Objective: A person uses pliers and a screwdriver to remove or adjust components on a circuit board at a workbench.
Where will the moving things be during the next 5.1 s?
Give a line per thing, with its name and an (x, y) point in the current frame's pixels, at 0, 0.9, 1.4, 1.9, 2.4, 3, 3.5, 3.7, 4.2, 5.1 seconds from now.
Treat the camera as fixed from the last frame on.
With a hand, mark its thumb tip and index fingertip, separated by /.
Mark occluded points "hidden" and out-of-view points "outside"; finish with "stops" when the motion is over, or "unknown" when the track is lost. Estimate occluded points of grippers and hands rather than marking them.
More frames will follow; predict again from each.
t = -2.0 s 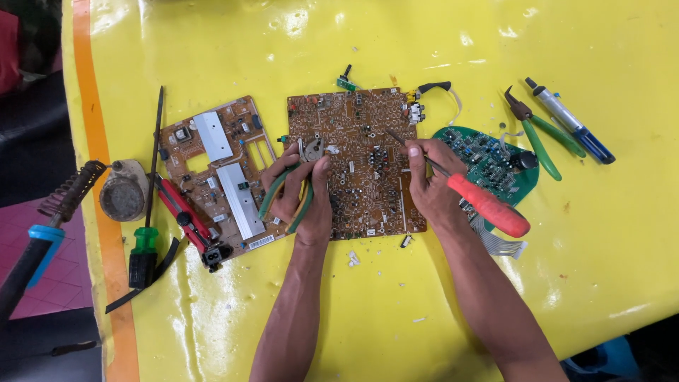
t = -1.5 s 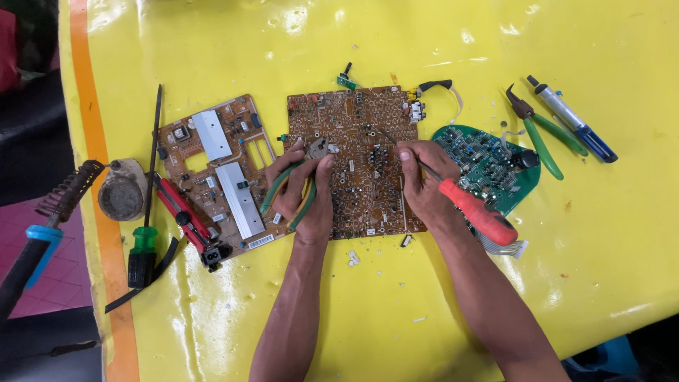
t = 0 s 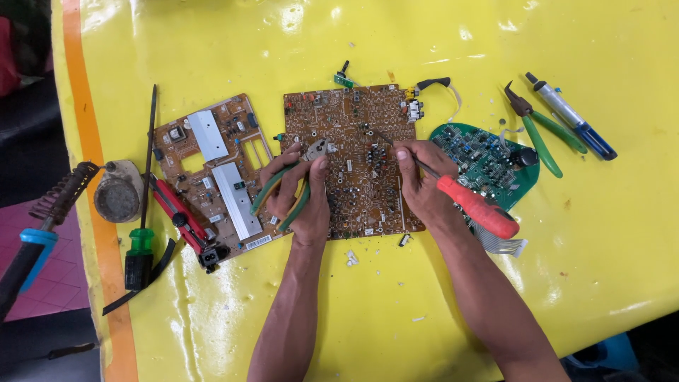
red-handled screwdriver: (446, 184) (429, 194) (425, 194) (426, 195) (427, 198) (424, 195) (424, 196) (423, 196) (451, 190) (445, 186)
right hand: (402, 146)/(394, 150) (381, 160)/(375, 162) (381, 162)/(372, 159) (380, 163)/(373, 159) (382, 164)/(374, 160) (381, 162)/(372, 160) (381, 163)/(371, 160) (380, 162)/(372, 160) (408, 150)/(399, 149) (404, 148)/(394, 149)

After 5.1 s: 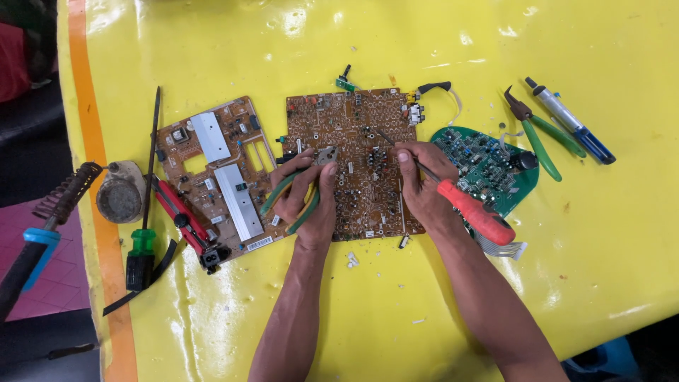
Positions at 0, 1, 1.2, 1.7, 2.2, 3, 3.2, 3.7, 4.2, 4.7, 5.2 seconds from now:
red-handled screwdriver: (446, 188) (445, 190) (444, 186) (447, 185) (449, 188) (448, 184) (450, 186) (451, 184) (449, 184) (452, 184) (468, 176)
left hand: (332, 163)/(327, 170) (333, 163)/(328, 169) (332, 164)/(326, 169) (333, 164)/(327, 168) (336, 162)/(326, 165) (332, 162)/(324, 166) (333, 162)/(325, 165) (333, 161)/(324, 166) (352, 170)/(341, 170) (343, 165)/(332, 169) (328, 160)/(321, 164)
right hand: (405, 150)/(396, 151) (405, 148)/(395, 149) (403, 148)/(396, 150) (408, 145)/(399, 146) (410, 146)/(401, 142) (410, 145)/(402, 142) (413, 145)/(403, 141) (412, 144)/(403, 144) (408, 146)/(401, 147) (415, 143)/(404, 143) (422, 144)/(411, 148)

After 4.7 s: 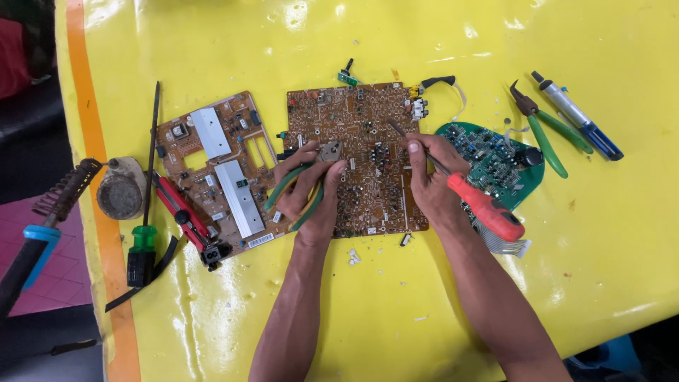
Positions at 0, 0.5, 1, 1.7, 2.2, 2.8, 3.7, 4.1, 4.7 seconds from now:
green and yellow handled combination pliers: (309, 178) (300, 177) (300, 178) (304, 178) (299, 185) (291, 196) (284, 181) (297, 189) (306, 191)
red-handled screwdriver: (455, 181) (471, 173) (486, 164) (493, 160) (481, 163) (484, 166) (483, 162) (463, 168) (463, 168)
left hand: (343, 162)/(333, 166) (329, 157)/(322, 162) (327, 158)/(322, 165) (330, 158)/(324, 164) (326, 161)/(319, 168) (315, 171)/(315, 178) (310, 156)/(313, 168) (327, 169)/(324, 184) (340, 174)/(334, 187)
right hand: (417, 140)/(405, 140) (424, 141)/(413, 145) (435, 145)/(416, 154) (437, 144)/(416, 159) (434, 148)/(414, 156) (437, 149)/(420, 157) (435, 142)/(419, 150) (405, 162)/(394, 171) (407, 164)/(397, 174)

